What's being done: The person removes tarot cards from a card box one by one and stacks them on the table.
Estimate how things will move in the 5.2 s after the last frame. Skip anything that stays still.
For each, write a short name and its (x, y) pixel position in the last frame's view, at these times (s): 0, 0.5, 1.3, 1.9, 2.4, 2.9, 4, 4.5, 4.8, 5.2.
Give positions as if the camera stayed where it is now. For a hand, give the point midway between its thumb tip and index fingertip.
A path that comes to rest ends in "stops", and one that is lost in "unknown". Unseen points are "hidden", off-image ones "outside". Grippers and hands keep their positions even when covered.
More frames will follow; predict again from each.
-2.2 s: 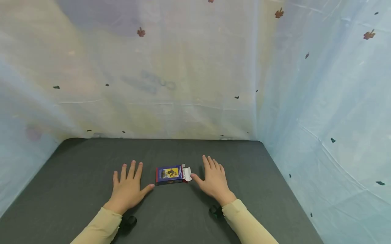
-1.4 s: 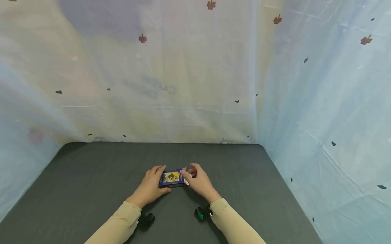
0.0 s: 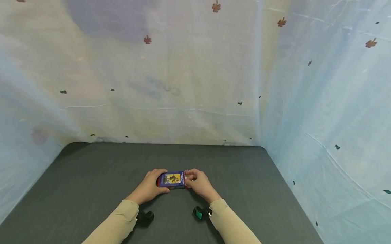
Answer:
tarot card with orange wheel: hidden hidden (187, 178) (190, 179) (189, 179) (189, 180) (194, 185) (203, 175) (216, 169) (217, 169)
right hand: (182, 178) (182, 181) (185, 181) (193, 174) (192, 175) (190, 177) (194, 182) (205, 174) (217, 169) (218, 169)

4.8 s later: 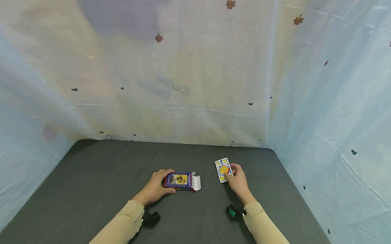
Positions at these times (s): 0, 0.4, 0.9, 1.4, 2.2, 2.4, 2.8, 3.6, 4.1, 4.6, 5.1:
right hand: (225, 170) (226, 171) (227, 173) (227, 176) (224, 176) (225, 175) (216, 173) (199, 182) (196, 184) (193, 183) (190, 182)

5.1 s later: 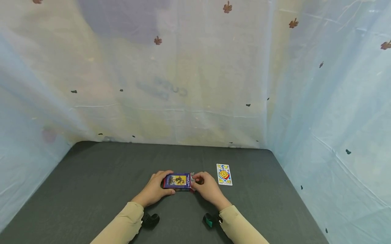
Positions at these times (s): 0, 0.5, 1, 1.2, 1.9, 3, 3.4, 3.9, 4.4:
right hand: (189, 182) (188, 184) (189, 184) (189, 185) (189, 182) (191, 179) (192, 177) (198, 175) (199, 177)

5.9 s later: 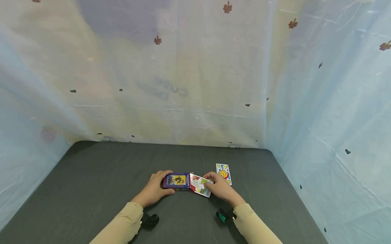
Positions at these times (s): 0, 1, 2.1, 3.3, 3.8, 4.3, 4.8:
tarot card with red-winged angel: (200, 185) (222, 169) (224, 173) stops
right hand: (201, 183) (224, 172) (229, 175) (228, 177) stops

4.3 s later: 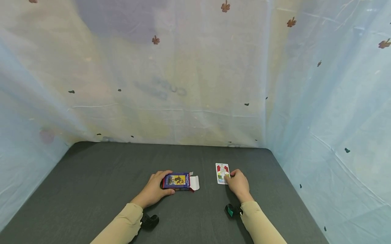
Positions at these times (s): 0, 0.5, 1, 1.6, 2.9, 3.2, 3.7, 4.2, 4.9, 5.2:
right hand: (227, 177) (226, 177) (224, 173) (198, 175) (188, 183) (188, 182) (188, 182) (188, 181) (189, 179) (190, 178)

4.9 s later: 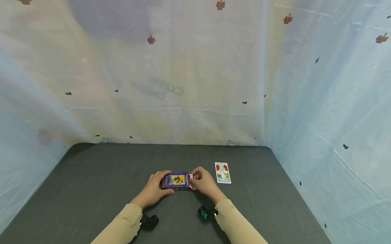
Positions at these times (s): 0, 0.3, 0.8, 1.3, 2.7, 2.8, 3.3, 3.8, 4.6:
yellow and gray tarot card: (191, 180) (191, 179) (192, 180) (195, 179) (197, 182) (197, 182) (198, 182) (199, 184) (211, 174)
right hand: (188, 178) (189, 178) (192, 177) (199, 173) (198, 178) (198, 177) (198, 178) (200, 181) (214, 173)

